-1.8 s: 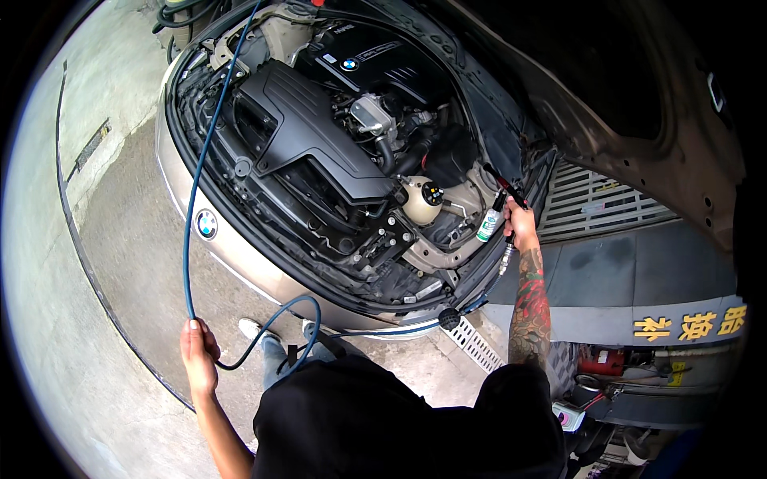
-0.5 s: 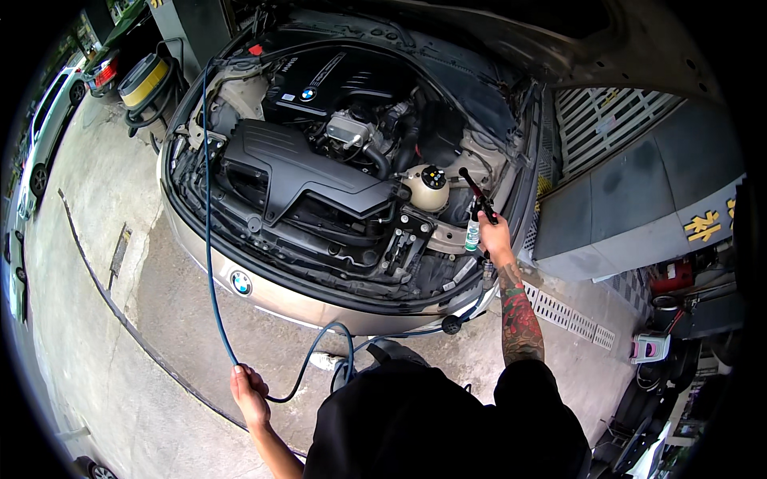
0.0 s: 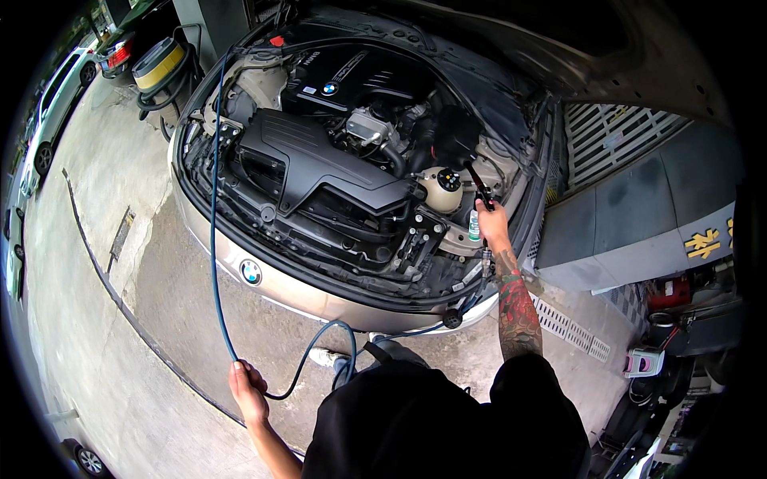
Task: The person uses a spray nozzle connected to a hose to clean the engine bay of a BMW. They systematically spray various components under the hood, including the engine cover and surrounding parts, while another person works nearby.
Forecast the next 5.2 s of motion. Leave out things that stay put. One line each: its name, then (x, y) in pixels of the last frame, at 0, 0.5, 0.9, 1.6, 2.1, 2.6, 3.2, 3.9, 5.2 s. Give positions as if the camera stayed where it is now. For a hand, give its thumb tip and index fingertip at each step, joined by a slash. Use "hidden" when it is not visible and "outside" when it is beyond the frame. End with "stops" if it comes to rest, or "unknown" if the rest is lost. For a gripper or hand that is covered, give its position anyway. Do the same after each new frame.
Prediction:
black and red spray gun with small bottle: (484, 196) (466, 190) (472, 191) (487, 195) (495, 191) (472, 174) (503, 202) (532, 328) (576, 224)
blue air hose: (235, 359) (236, 362) (234, 361) (247, 353) (254, 353) (246, 355) (239, 346) (277, 341) (452, 321)
left hand: (236, 362)/(248, 371) (235, 365)/(248, 373) (234, 363)/(246, 371) (247, 356)/(258, 365) (254, 356)/(266, 364) (246, 357)/(258, 366) (240, 350)/(251, 359) (278, 343)/(287, 353) (453, 321)/(463, 329)
right hand: (479, 199)/(481, 209) (459, 190)/(464, 192) (467, 193)/(472, 195) (483, 198)/(485, 206) (491, 197)/(492, 202) (466, 175)/(472, 177) (497, 209)/(500, 215) (528, 343)/(527, 347) (584, 235)/(585, 242)

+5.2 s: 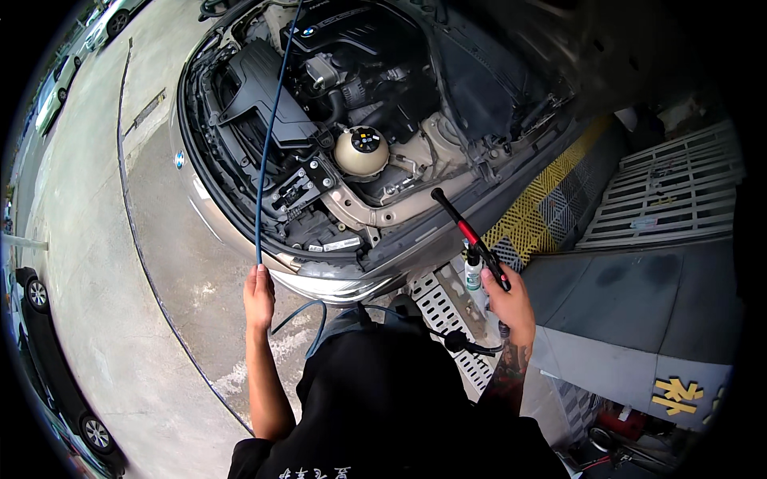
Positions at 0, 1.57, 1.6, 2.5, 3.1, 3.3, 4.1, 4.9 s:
black and red spray gun with small bottle: (482, 250) (552, 171) (553, 172) (566, 145) (539, 115) (528, 94) (484, 44) (520, 87)
blue air hose: (259, 263) (334, 261) (334, 260) (333, 259) (332, 265) (330, 261) (350, 259) (346, 262)
left hand: (260, 264)/(267, 280) (337, 264)/(343, 279) (337, 264)/(344, 279) (336, 263)/(342, 277) (335, 268)/(341, 282) (334, 265)/(339, 278) (354, 263)/(354, 275) (350, 265)/(350, 275)
right hand: (484, 270)/(487, 283) (556, 183)/(558, 196) (557, 183)/(557, 196) (571, 156)/(571, 170) (540, 117)/(541, 127) (528, 97)/(530, 109) (482, 41)/(488, 53) (524, 85)/(529, 99)

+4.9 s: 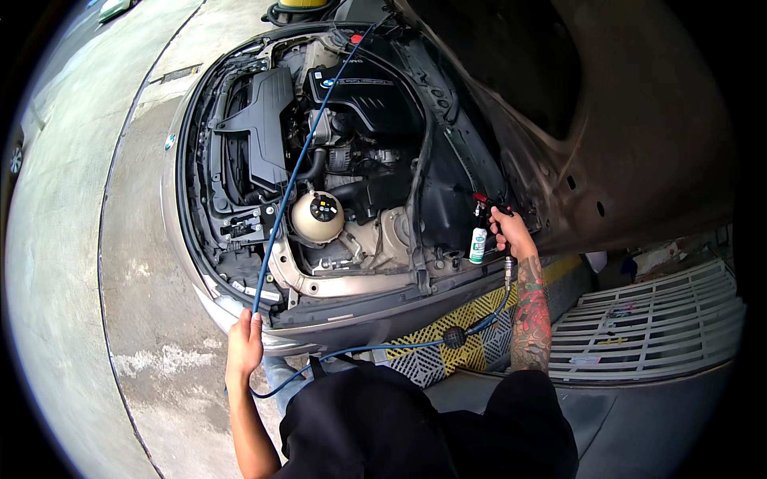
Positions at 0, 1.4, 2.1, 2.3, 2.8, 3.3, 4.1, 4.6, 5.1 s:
black and red spray gun with small bottle: (489, 207) (498, 268) (498, 274) (495, 282) (450, 317) (365, 376) (395, 332) (412, 337) (496, 310)
blue air hose: (255, 310) (244, 306) (244, 305) (246, 308) (211, 291) (167, 270) stops
left hand: (257, 314)/(255, 324) (244, 310)/(246, 323) (246, 311)/(252, 319) (249, 314)/(252, 324) (211, 296)/(216, 306) (168, 272)/(170, 284) (173, 281)/(175, 292) (171, 280)/(172, 289) (167, 279)/(168, 289)
right hand: (494, 207)/(494, 222) (500, 275)/(502, 290) (500, 287)/(496, 300) (496, 293)/(490, 305) (446, 331)/(439, 343) (355, 390)/(353, 399) (393, 340)/(398, 359) (410, 344)/(412, 361) (493, 312)/(488, 329)

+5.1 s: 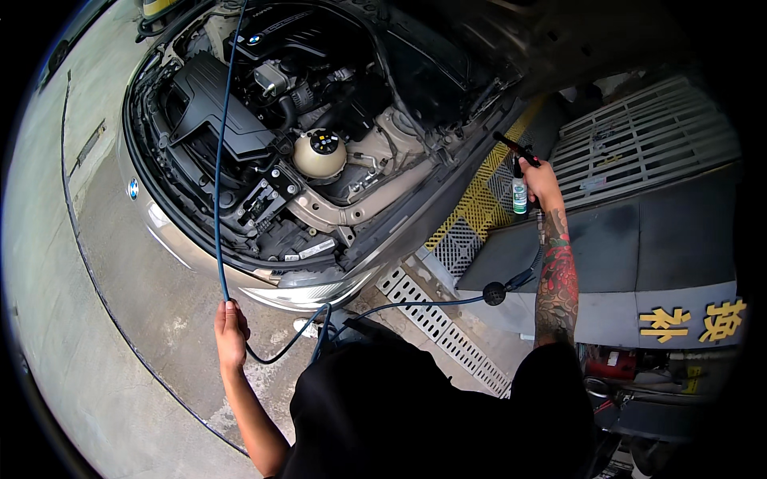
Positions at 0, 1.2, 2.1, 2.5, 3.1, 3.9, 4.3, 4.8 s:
black and red spray gun with small bottle: (523, 156) (502, 188) (453, 255) (417, 286) (354, 303) (236, 286) (176, 258) (141, 216)
blue air hose: (226, 299) (225, 299) (220, 300) (219, 298) (188, 301) (109, 297) (85, 279) (67, 260)
left hand: (230, 301)/(237, 310) (228, 302)/(237, 310) (223, 302)/(232, 309) (221, 300)/(230, 308) (190, 303)/(199, 313) (110, 298)/(115, 307) (86, 281)/(89, 289) (68, 262)/(70, 268)
right hand: (521, 158)/(524, 173) (502, 196)/(507, 211) (457, 266)/(470, 276) (421, 299)/(435, 301) (358, 317)/(373, 316) (233, 300)/(251, 305) (168, 264)/(187, 265) (132, 226)/(150, 232)

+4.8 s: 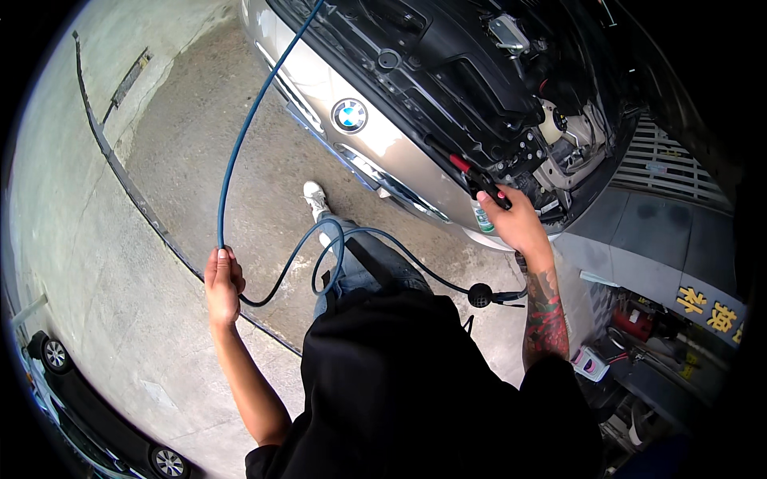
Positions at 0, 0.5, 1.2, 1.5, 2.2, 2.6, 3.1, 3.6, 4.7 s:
black and red spray gun with small bottle: (478, 181) (418, 115) (332, 30) (292, 6) outside outside outside outside outside
blue air hose: (221, 247) (150, 192) (106, 109) (102, 84) (113, 47) (126, 14) outside outside outside
left hand: (223, 250)/(232, 258) (149, 192)/(158, 199) (106, 110)/(112, 114) (100, 86)/(105, 90) (112, 49)/(114, 52) (126, 15)/(126, 18) outside outside outside
right hand: (479, 195)/(488, 201) (415, 121)/(433, 132) (326, 33)/(345, 48) (284, 7)/(302, 21) outside outside outside outside outside

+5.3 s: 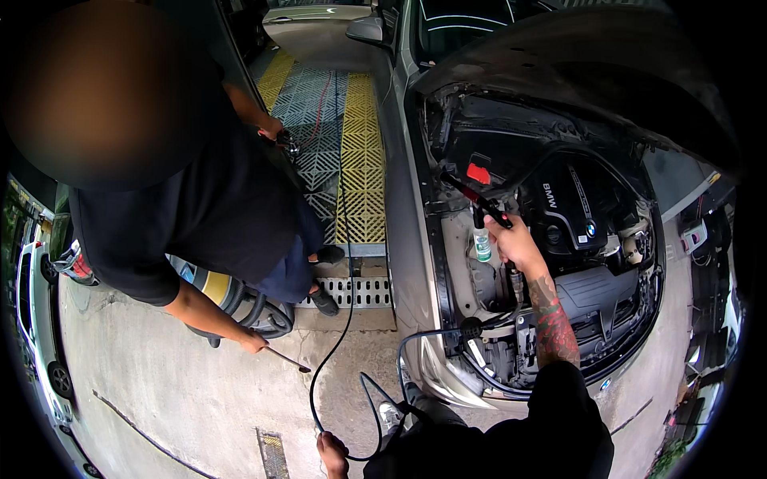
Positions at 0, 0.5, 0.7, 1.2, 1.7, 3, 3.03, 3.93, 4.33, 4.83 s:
black and red spray gun with small bottle: (484, 207) (528, 439) (535, 457) (551, 466) (568, 434) (568, 411) (568, 411) (555, 400) stops
blue air hose: (321, 431) (324, 441) (332, 445) (366, 471) (384, 477) (407, 466) (407, 466) (410, 472) (418, 471) outside
left hand: (325, 432)/(331, 439) (323, 441)/(326, 446) (335, 448)/(337, 450) (370, 474)/(373, 474) (386, 478)/(388, 478) (410, 466)/(414, 468) (410, 467)/(414, 469) (411, 472)/(416, 475) (420, 472)/(422, 473) outside
right hand: (487, 217)/(493, 233) (525, 451)/(521, 455) (529, 465)/(527, 470) (549, 471)/(545, 475) (567, 442)/(563, 444) (569, 420)/(567, 413) (569, 420)/(567, 413) (556, 409)/(556, 403) (553, 409)/(553, 404) (553, 408)/(556, 411)

